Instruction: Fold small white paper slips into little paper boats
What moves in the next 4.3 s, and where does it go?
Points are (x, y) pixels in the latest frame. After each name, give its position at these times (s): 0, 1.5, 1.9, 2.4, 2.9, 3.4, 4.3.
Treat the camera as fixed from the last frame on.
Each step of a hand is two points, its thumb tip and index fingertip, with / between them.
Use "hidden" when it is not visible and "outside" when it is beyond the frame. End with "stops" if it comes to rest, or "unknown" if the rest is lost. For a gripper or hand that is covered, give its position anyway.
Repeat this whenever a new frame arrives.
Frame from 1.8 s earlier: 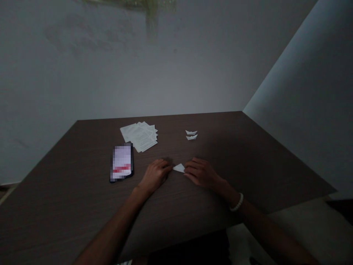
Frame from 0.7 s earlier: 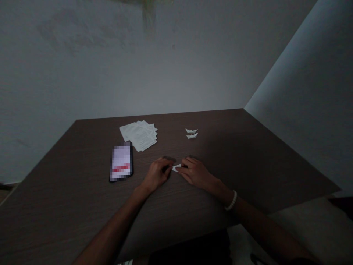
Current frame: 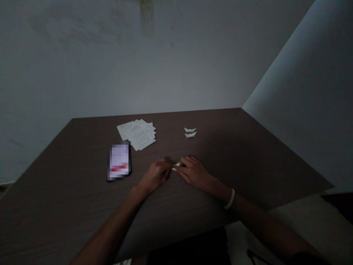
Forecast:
right hand: (178, 171)/(176, 169) (178, 171)/(174, 166) (178, 170)/(172, 164) (178, 171)/(172, 164) (179, 171)/(174, 165) (179, 171)/(174, 165) (182, 169)/(178, 161)

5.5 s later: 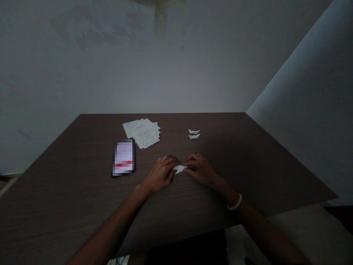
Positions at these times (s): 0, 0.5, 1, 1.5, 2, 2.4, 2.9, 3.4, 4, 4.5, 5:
left hand: (176, 170)/(181, 166) (176, 171)/(180, 163) (175, 171)/(178, 165) (176, 171)/(179, 167) (178, 173)/(179, 172) (180, 174)/(180, 171) (177, 171)/(178, 173) (172, 167)/(175, 161) (173, 162)/(175, 162) (176, 172)/(180, 172) (178, 175)/(179, 173)

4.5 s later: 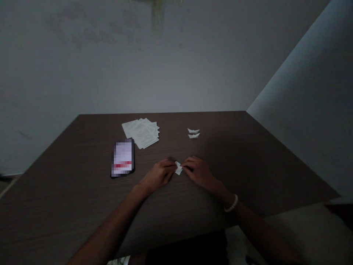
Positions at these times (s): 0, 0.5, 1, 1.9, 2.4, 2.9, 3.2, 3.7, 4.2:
left hand: (175, 172)/(180, 171) (177, 175)/(178, 173) (175, 170)/(175, 173) (174, 166)/(174, 169) (175, 165)/(173, 170) (174, 166)/(173, 167) (173, 165)/(173, 167) (173, 167)/(178, 163) (174, 166)/(176, 163)
right hand: (184, 167)/(180, 167) (185, 172)/(180, 170) (183, 169)/(182, 169) (181, 165)/(184, 168) (180, 165)/(183, 167) (185, 170)/(177, 171) (191, 171)/(182, 170) (181, 170)/(182, 168) (183, 166)/(182, 162)

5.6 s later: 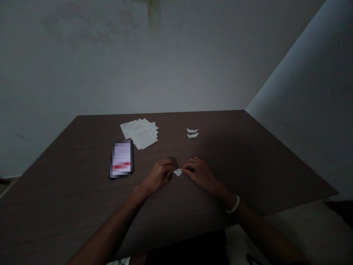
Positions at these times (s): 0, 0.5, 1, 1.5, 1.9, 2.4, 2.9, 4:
left hand: (174, 170)/(178, 172) (175, 173)/(178, 175) (173, 175)/(179, 176) (179, 174)/(179, 176) (179, 174)/(180, 174) (177, 175)/(172, 178) (176, 173)/(172, 176) (176, 166)/(176, 166)
right hand: (182, 170)/(183, 171) (188, 169)/(183, 171) (190, 170)/(182, 170) (190, 173)/(182, 171) (190, 173)/(178, 170) (191, 174)/(181, 170) (184, 175)/(184, 169) (181, 168)/(180, 170)

